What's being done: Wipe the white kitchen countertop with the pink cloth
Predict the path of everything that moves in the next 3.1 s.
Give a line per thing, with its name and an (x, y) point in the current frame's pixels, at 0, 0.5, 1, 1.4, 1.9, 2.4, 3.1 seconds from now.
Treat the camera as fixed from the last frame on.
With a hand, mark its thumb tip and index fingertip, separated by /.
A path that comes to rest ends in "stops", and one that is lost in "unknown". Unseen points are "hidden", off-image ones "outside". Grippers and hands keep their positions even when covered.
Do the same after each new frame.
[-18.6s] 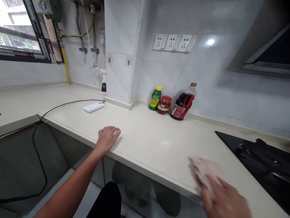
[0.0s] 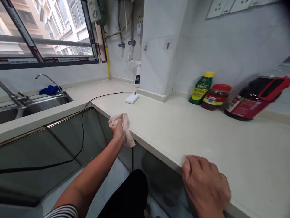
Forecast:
pink cloth: (123, 128) (160, 155) (152, 153) (157, 147) outside (191, 171) outside
left hand: (122, 119)/(112, 121) (161, 146)/(140, 143) (144, 149)/(137, 140) (149, 132)/(151, 130) (169, 139)/(170, 137) (172, 137)/(170, 135) (170, 134)/(166, 134)
right hand: (188, 161)/(188, 159) (190, 175)/(185, 167) (158, 154)/(154, 141) (147, 142)/(144, 131) outside (185, 169)/(190, 162) unknown

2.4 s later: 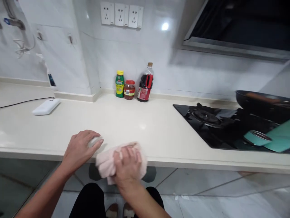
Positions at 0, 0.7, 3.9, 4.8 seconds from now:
pink cloth: (120, 161) (209, 164) (257, 167) (203, 167)
right hand: (117, 162)/(118, 153) (208, 166)/(211, 159) (273, 152)/(281, 156) (200, 149)/(197, 148)

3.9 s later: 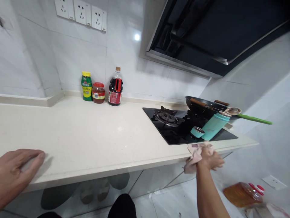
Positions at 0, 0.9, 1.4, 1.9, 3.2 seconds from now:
pink cloth: (197, 156) (162, 165) (172, 159) (119, 168) (54, 177)
right hand: (204, 142)/(209, 144) (159, 149)/(158, 148) (170, 143)/(174, 144) (107, 158)/(103, 153) (41, 182)/(44, 158)

